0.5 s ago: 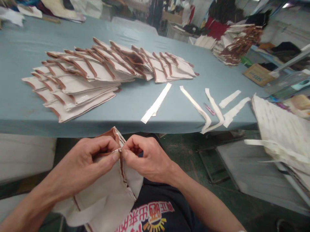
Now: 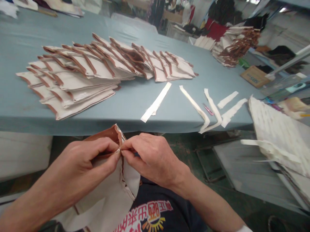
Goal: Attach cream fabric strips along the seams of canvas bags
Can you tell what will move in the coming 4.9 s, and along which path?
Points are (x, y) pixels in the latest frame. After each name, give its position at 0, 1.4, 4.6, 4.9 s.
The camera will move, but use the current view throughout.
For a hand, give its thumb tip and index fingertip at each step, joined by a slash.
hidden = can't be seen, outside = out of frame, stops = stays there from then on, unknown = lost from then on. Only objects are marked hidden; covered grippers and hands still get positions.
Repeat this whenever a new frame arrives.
cream canvas bag with brown trim: (109, 187) (107, 186) (126, 188) (124, 189)
left hand: (119, 150)/(120, 163) (114, 155)/(110, 165) (106, 163)/(125, 151) unknown
right hand: (124, 148)/(123, 153) (125, 149)/(118, 139) (128, 156)/(133, 159) (132, 160)/(132, 165)

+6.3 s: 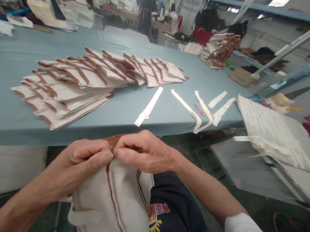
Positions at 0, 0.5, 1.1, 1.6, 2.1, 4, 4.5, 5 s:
cream canvas bag with brown trim: (114, 190) (113, 187) (105, 183) (130, 181) (122, 183) (123, 194) (122, 191) (128, 189)
left hand: (107, 151)/(90, 170) (101, 162)/(81, 179) (81, 158)/(67, 182) (111, 157)/(114, 166) (110, 153)/(107, 170) (108, 169)/(102, 186) (107, 163)/(107, 176) (106, 159)/(106, 169)
right hand: (116, 153)/(122, 163) (123, 142)/(128, 153) (126, 153)/(130, 158) (117, 160)/(123, 158) (114, 158)/(122, 155) (103, 177)/(119, 170) (112, 164)/(120, 162) (117, 163)/(124, 160)

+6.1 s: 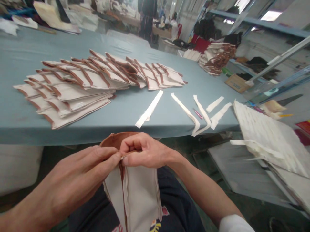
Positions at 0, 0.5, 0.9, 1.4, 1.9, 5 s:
cream canvas bag with brown trim: (133, 187) (132, 183) (131, 183) (124, 184) (123, 188) (125, 173)
left hand: (101, 164)/(125, 155) (110, 161)/(118, 158) (98, 159)/(116, 160) (113, 150)/(98, 170) (111, 153)/(110, 163) (121, 149)/(104, 164)
right hand: (119, 167)/(126, 162) (125, 160)/(126, 161) (126, 157)/(126, 159) (119, 160)/(123, 159) (122, 159)/(124, 159) (147, 137)/(146, 138)

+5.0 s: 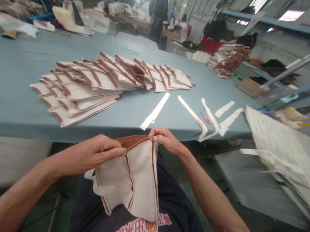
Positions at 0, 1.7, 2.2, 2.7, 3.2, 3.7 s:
cream canvas bag with brown trim: (128, 177) (129, 173) (136, 164) (138, 172) (131, 178) (143, 187)
right hand: (153, 140)/(151, 142) (155, 137)/(155, 139) (142, 145)/(142, 147) (138, 141)/(142, 143) (145, 155)/(148, 151) (125, 177)/(138, 146)

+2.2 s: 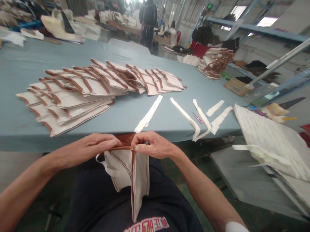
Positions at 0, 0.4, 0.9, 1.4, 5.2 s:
cream canvas bag with brown trim: (128, 169) (131, 177) (124, 184) (133, 191) (133, 177)
right hand: (134, 150)/(135, 151) (130, 146)/(135, 148) (136, 159)/(140, 155) (112, 182)/(128, 151) (122, 153)/(126, 149)

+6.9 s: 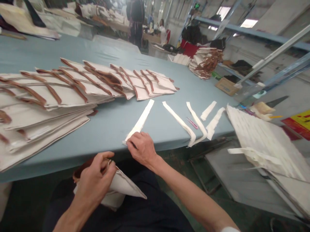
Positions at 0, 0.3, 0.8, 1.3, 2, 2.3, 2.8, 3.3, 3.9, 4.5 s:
cream canvas bag with brown trim: (116, 184) (117, 180) (119, 183) (121, 182) (122, 177) (126, 177) (128, 168) (133, 166) (125, 177) (117, 213)
cream fabric strip: (141, 120) (140, 121) (141, 122) (141, 120) (147, 115) (147, 112) (150, 107) (168, 87) (135, 121) (109, 190)
left hand: (112, 161)/(112, 156) (119, 153)/(120, 145) (122, 153)/(125, 144) (123, 152)/(126, 141) (120, 152)/(125, 144) (128, 145)/(133, 133) (129, 143)/(134, 134) (129, 145)/(134, 135) (119, 143)/(121, 144) (104, 186)/(105, 158)
right hand: (127, 142)/(129, 146) (130, 140)/(131, 146) (130, 138)/(129, 144) (134, 132)/(133, 135) (153, 101)/(154, 102) (149, 104)/(149, 105) (156, 85)/(156, 88) (174, 65)/(175, 68) (119, 68)/(135, 95) (90, 116)/(109, 137)

